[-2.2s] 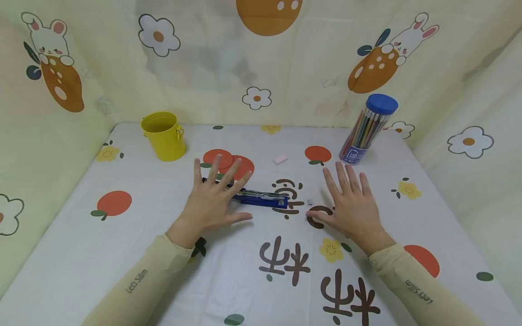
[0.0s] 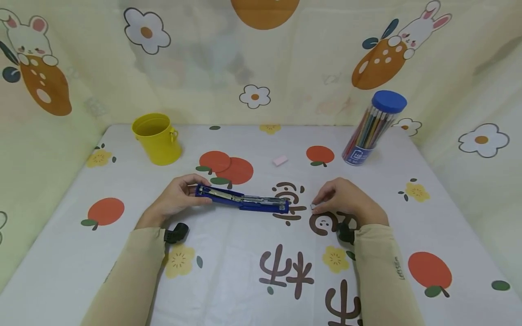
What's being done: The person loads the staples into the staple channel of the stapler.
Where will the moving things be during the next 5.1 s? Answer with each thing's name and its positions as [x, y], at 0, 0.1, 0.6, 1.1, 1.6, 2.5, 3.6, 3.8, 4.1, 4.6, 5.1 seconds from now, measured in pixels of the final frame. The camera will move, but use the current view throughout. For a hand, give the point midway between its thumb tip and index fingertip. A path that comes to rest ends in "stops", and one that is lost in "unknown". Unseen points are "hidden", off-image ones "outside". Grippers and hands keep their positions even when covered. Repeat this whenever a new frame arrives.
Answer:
blue stapler: [243, 200] [243, 201] [243, 200] [243, 200] [242, 200] [242, 200] [242, 200] [243, 200] [243, 200] [246, 200] [261, 197]
small strip of silver staples: [313, 206] [313, 207] [311, 205] [309, 204] [289, 196] [275, 200] hidden hidden hidden hidden hidden
left hand: [221, 193] [221, 192] [221, 191] [221, 190] [221, 190] [221, 190] [221, 191] [220, 191] [220, 190] [228, 184] [273, 184]
right hand: [319, 206] [320, 207] [318, 206] [316, 204] [299, 198] [284, 202] [286, 199] stops

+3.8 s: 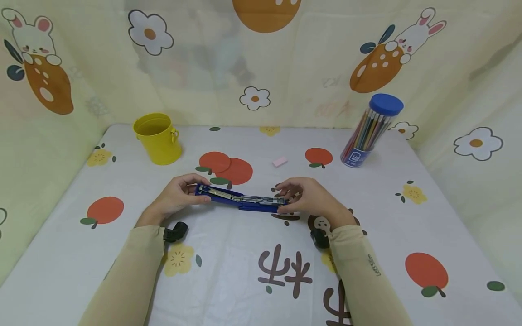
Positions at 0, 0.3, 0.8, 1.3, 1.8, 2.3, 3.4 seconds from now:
blue stapler: [242, 200] [242, 200] [246, 199] [261, 196] [267, 200] stops
left hand: [220, 191] [220, 190] [228, 183] [273, 183] [282, 193] stops
right hand: [285, 199] [285, 200] [285, 200] [287, 199] [293, 195] stops

